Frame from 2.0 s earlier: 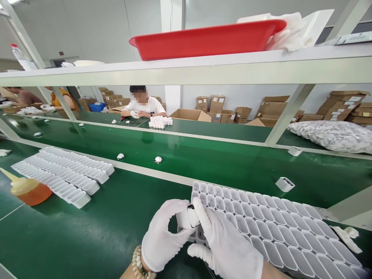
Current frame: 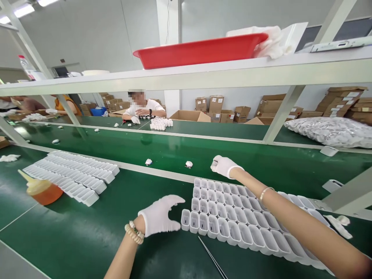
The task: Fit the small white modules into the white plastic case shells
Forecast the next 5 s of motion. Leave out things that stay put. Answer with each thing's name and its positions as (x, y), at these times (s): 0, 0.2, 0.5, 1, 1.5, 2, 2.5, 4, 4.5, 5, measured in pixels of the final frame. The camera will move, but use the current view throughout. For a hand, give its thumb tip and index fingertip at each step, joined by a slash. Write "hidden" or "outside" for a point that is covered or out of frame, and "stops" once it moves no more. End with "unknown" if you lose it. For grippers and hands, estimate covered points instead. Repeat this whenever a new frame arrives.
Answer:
white plastic case shell: (214, 164) (222, 165) (238, 168) (312, 183) stops
white plastic case shell: (185, 219) (187, 220) (181, 211) (188, 208) (191, 212) (192, 216) (193, 215) hidden (258, 177) (258, 177)
small white module: (189, 164) (189, 164) (197, 166) (206, 198) (206, 212) (204, 217) (203, 215) hidden hidden hidden
small white module: (148, 162) (148, 162) (148, 162) (148, 162) (148, 162) (148, 162) (148, 162) (209, 173) (210, 214) (211, 217)
left hand: (176, 231)/(183, 203) (185, 241)/(190, 215) (182, 222)/(184, 210) (189, 215)/(193, 194) (195, 220)/(198, 202) (193, 222)/(200, 209) (197, 225)/(199, 209) unknown
right hand: (211, 169)/(213, 168) (210, 168)/(211, 165) (194, 167)/(193, 164) (208, 208)/(204, 194) (206, 226)/(199, 212) (207, 230)/(211, 236) (202, 233)/(195, 218) (206, 172)/(205, 171) (213, 223)/(209, 208) (210, 236)/(204, 223)

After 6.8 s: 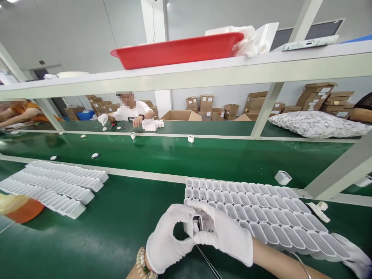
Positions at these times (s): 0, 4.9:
left hand: (199, 237)/(193, 230) (182, 186)/(180, 173)

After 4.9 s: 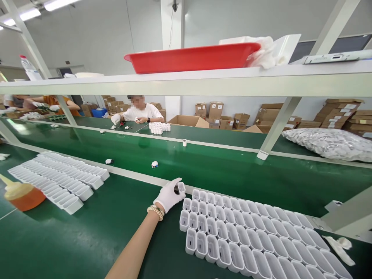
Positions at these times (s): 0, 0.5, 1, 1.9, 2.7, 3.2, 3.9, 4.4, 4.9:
white plastic case shell: (181, 188) (183, 188) (180, 184) (203, 198) (203, 204) (205, 207) (214, 174) (226, 179) (239, 185)
small white module: (155, 164) (155, 164) (167, 168) (236, 211) (232, 214) (226, 212) (221, 174) hidden hidden
white plastic case shell: (187, 205) (187, 205) (187, 205) (187, 205) (187, 205) (187, 205) (187, 205) (184, 201) (182, 198)
small white module: (108, 161) (108, 161) (108, 161) (108, 161) (108, 161) (108, 161) (108, 161) (108, 161) (170, 177)
left hand: (181, 194)/(181, 180) (187, 197)/(187, 191) (186, 193)/(185, 186) (193, 203)/(210, 192) (188, 208)/(208, 203) (198, 216)/(212, 200) (186, 192)/(186, 187) unknown

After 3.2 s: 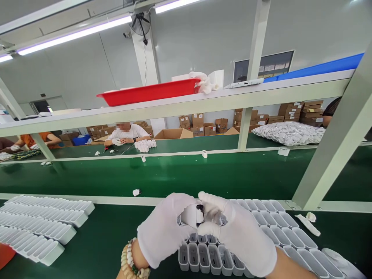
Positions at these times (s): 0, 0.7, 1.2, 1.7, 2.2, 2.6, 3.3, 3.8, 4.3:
white plastic case shell: (189, 215) (199, 182) (210, 185) (222, 187) stops
small white module: (199, 215) (201, 181) hidden hidden hidden hidden hidden hidden hidden
white plastic case shell: (178, 219) (178, 219) (176, 216) (174, 213) (179, 201) (189, 217) (189, 222) (190, 224) (194, 226)
small white module: (136, 192) (136, 192) (136, 192) (138, 198) (173, 204) (203, 223) (202, 227) (204, 230) (207, 231)
left hand: (186, 227)/(196, 207) (176, 206)/(175, 200) unknown
right hand: (205, 228)/(197, 213) (197, 182)/(200, 186) (187, 187)/(188, 181) (162, 192)/(166, 193) (200, 208)/(200, 189) (207, 235)/(197, 210) (206, 239)/(198, 220) (207, 240)/(203, 238) (200, 245)/(208, 241)

